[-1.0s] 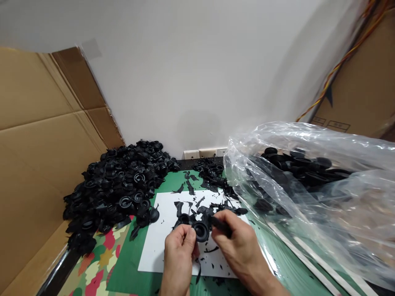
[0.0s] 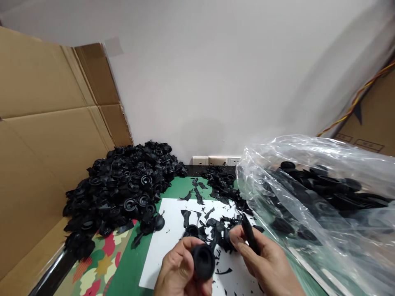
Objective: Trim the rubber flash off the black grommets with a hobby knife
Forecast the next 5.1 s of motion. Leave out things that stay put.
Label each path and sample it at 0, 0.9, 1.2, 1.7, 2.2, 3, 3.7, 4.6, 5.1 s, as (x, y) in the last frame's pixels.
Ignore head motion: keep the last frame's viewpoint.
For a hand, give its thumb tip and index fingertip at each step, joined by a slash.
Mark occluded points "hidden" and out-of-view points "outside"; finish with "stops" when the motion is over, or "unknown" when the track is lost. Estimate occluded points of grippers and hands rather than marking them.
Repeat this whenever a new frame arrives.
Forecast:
black rubber grommet: (203, 261) (166, 257) (166, 251) (183, 242) (202, 253) (195, 250) (198, 248) (208, 265) (206, 264)
black-handled hobby knife: (249, 234) (238, 245) (241, 247) (249, 239) (224, 244) (246, 233) (225, 251) (237, 258) (237, 257)
left hand: (188, 243)/(203, 249) (167, 256)/(169, 250) (173, 248)/(168, 244) (176, 222)/(181, 241) (191, 232)/(196, 250) (184, 230)/(190, 250) (202, 248)/(191, 240) (220, 277)/(211, 250) (213, 264)/(207, 259)
right hand: (229, 231)/(232, 244) (222, 242)/(228, 259) (222, 243)/(231, 261) (229, 234)/(230, 255) (212, 241)/(217, 257) (226, 240)/(227, 240) (207, 255)/(207, 261) (216, 261)/(225, 280) (221, 256)/(226, 273)

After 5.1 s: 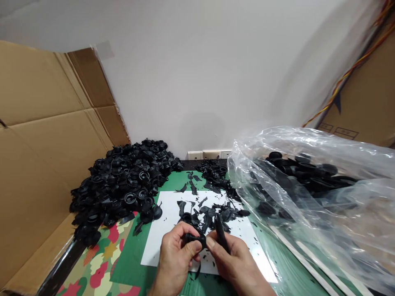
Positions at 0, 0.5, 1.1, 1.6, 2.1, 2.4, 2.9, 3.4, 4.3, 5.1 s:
black rubber grommet: (195, 241) (194, 241) (194, 243) (204, 251) (192, 245) (194, 246) (198, 247) (192, 244) stops
black-handled hobby knife: (220, 233) (246, 229) (242, 236) (255, 249) (256, 233) (246, 237) (243, 236) (246, 232) (242, 235) (240, 233)
left hand: (202, 241)/(197, 237) (203, 241)/(198, 237) (204, 240)/(198, 238) (214, 251)/(206, 248) (203, 241)/(196, 239) (203, 242)/(198, 240) (206, 246)/(202, 245) (200, 241)/(197, 237) (204, 240)/(200, 239) (202, 246)/(199, 239)
right hand: (206, 232)/(212, 247) (228, 230)/(220, 234) (214, 236)/(214, 233) (225, 231)/(223, 235) (230, 230)/(226, 228) (220, 238)/(217, 235) (219, 233)/(216, 240) (222, 230)/(218, 232) (216, 233)/(214, 233) (217, 231)/(213, 235)

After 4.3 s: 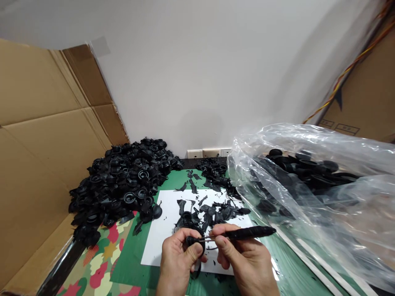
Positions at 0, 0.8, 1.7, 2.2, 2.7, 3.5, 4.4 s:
black rubber grommet: (195, 243) (195, 243) (196, 245) (190, 241) (193, 244) (192, 242) (200, 250)
black-handled hobby knife: (242, 234) (240, 232) (242, 239) (237, 229) (236, 234) (239, 232) (274, 233)
left hand: (204, 239)/(200, 238) (202, 245)/(199, 238) (200, 248)/(200, 241) (197, 245)/(193, 235) (198, 248)/(196, 238) (198, 246)/(196, 238) (205, 258)/(204, 247)
right hand: (216, 232)/(214, 232) (217, 231)/(213, 234) (216, 235)/(214, 235) (220, 226)/(216, 233) (211, 234)/(209, 233) (216, 231)/(213, 231) (237, 224)/(235, 219)

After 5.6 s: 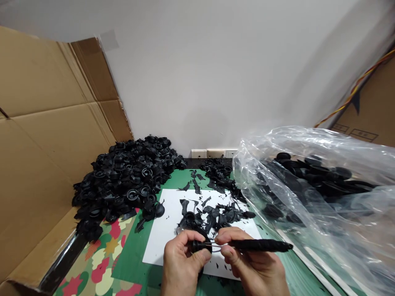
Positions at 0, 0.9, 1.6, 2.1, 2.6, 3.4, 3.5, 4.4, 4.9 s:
black-handled hobby knife: (253, 245) (260, 227) (249, 252) (274, 233) (256, 246) (267, 229) (266, 227) (250, 252) (251, 232)
left hand: (208, 252)/(205, 242) (206, 252)/(201, 239) (209, 252)/(204, 242) (211, 261)/(208, 246) (210, 255)/(207, 244) (211, 262)/(209, 248) (209, 258)/(206, 245) (214, 256)/(208, 246) (206, 246)/(202, 242)
right hand: (225, 244)/(221, 241) (234, 228)/(229, 225) (219, 248)/(215, 248) (238, 225)/(235, 223) (227, 247)/(223, 243) (237, 224)/(233, 222) (235, 225)/(232, 222) (222, 249)/(219, 249) (226, 233)/(223, 234)

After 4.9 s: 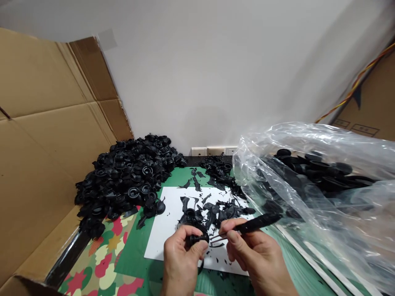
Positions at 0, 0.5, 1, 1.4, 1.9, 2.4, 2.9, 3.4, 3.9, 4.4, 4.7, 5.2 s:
black rubber grommet: (197, 240) (201, 242) (209, 253) (201, 243) (200, 246) (200, 247) (204, 246) (202, 240) stops
black-handled hobby knife: (250, 227) (250, 236) (263, 246) (240, 225) (212, 252) (209, 273) (237, 230) (227, 228) stops
left hand: (206, 241)/(202, 237) (209, 243)/(206, 240) (212, 254)/(210, 250) (209, 250)/(205, 242) (205, 248)/(209, 249) (201, 244)/(208, 249) (208, 253)/(208, 243) (210, 249)/(205, 236) (210, 244)/(204, 231) (209, 243)/(205, 229) (209, 242)/(204, 231) (209, 247)/(204, 231)
right hand: (226, 228)/(223, 229) (221, 237)/(219, 234) (234, 232)/(228, 233) (224, 228)/(221, 234) (224, 247)/(210, 249) (225, 251)/(213, 256) (235, 227)/(231, 232) (212, 233)/(219, 247) (210, 230)/(219, 242) (211, 228)/(219, 241) (210, 229)/(219, 242) (207, 230)/(219, 243)

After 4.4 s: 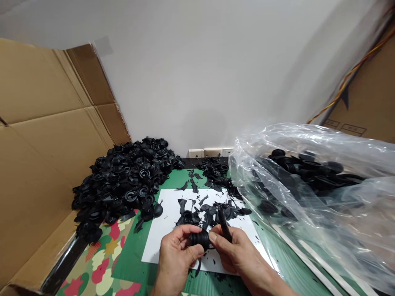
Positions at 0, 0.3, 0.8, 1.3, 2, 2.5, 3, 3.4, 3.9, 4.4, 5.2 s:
black rubber grommet: (200, 240) (198, 241) (199, 242) (199, 241) (198, 240) (192, 241) stops
black-handled hobby knife: (224, 225) (223, 226) (223, 228) (223, 227) (222, 227) (228, 236) (210, 263) (200, 271) (234, 222) (212, 230) (220, 228)
left hand: (205, 245)/(201, 231) (205, 244)/(200, 234) (205, 250)/(200, 233) (202, 249)/(198, 229) (202, 243)/(199, 232) (194, 243)/(195, 234) (194, 245)/(198, 239) (193, 242)/(200, 240) (197, 245)/(196, 233) (198, 244)/(196, 232) (198, 232)/(199, 232)
right hand: (206, 230)/(215, 243) (205, 231)/(214, 245) (203, 233)/(215, 245) (204, 232)/(215, 245) (203, 231)/(211, 244) (211, 233)/(208, 239) (209, 243)/(201, 244) (211, 242)/(204, 253) (218, 222)/(222, 234) (197, 231)/(201, 243) (199, 231)/(203, 245)

